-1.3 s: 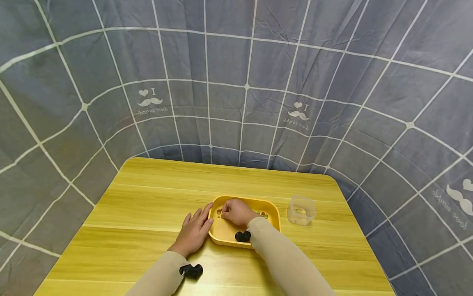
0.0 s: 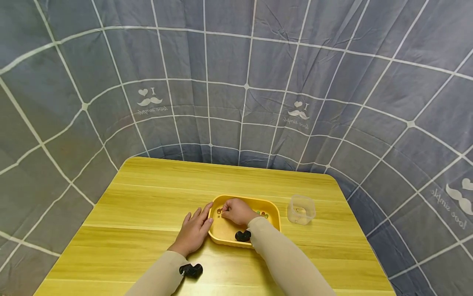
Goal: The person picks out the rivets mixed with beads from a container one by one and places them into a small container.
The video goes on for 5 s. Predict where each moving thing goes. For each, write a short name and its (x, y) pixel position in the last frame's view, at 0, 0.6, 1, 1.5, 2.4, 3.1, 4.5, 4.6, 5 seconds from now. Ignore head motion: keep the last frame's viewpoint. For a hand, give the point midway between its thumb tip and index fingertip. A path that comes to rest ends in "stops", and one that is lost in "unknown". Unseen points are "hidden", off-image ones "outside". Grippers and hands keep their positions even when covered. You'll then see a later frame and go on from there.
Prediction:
small metal rivet: hidden (223, 212) (223, 212) (225, 210) (237, 202) (288, 194) hidden hidden hidden
right hand: (220, 216) (221, 214) (221, 213) (223, 212) (234, 202) (286, 194) (250, 199) (241, 203) (224, 211)

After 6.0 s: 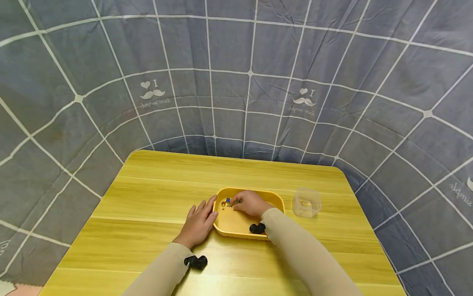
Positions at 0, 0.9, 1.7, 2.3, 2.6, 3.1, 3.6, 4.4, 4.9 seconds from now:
small metal rivet: (231, 206) hidden (232, 207) (232, 207) (232, 207) (232, 207) (233, 206) (239, 205) (257, 196)
right hand: (229, 207) (230, 205) (228, 208) (229, 208) (229, 208) (229, 208) (229, 208) (236, 205) (254, 196)

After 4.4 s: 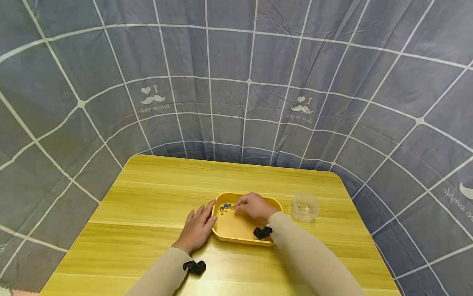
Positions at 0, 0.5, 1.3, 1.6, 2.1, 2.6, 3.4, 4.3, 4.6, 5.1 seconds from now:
small metal rivet: (235, 210) (253, 201) (303, 193) (309, 197) (309, 200) (308, 201) hidden hidden hidden hidden
right hand: (232, 210) (250, 201) (300, 193) (307, 197) (306, 201) (305, 202) (289, 189) (226, 200) (221, 208) (216, 217)

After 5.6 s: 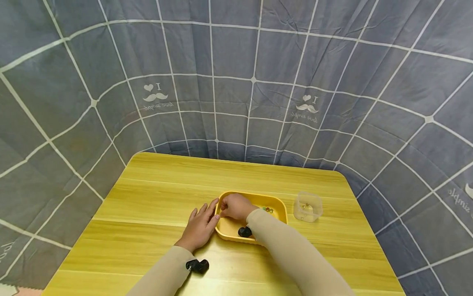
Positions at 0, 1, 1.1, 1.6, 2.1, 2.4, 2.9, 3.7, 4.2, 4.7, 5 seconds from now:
right hand: (219, 215) (220, 212) (221, 211) (225, 209) (225, 209) (227, 211) (228, 212) (230, 209) stops

